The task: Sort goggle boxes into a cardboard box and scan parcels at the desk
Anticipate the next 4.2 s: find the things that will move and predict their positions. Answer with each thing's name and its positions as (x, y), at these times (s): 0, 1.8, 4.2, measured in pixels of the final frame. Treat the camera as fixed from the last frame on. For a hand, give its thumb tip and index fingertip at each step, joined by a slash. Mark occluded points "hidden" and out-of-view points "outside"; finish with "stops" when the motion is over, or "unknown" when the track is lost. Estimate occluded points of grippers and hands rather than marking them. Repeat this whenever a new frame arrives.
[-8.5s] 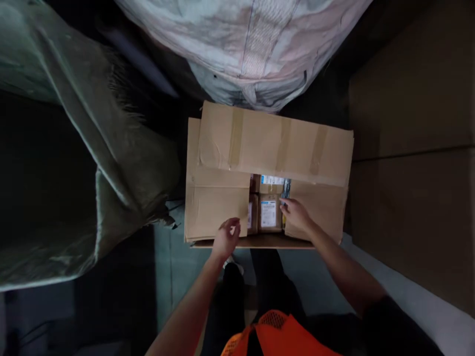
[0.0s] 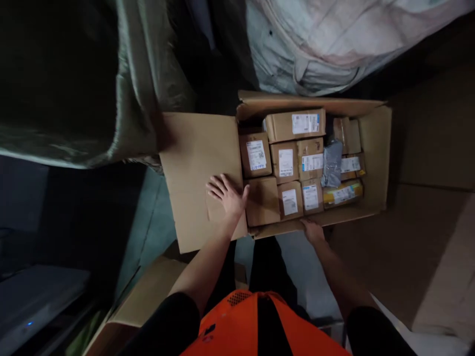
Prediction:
taped brown parcel with blue-white label: (311, 159) (311, 159) outside
grey plastic mailer: (332, 164) (332, 164) outside
right hand: (310, 231)/(300, 223) (294, 209)/(293, 206) unknown

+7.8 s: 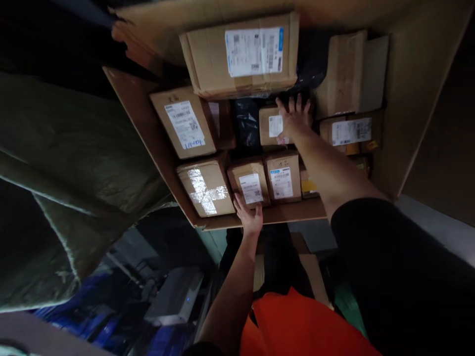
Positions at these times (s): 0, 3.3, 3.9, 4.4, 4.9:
brown parcel with pink tape: (279, 126) outside outside outside outside
left hand: (257, 202)/(235, 193) outside outside unknown

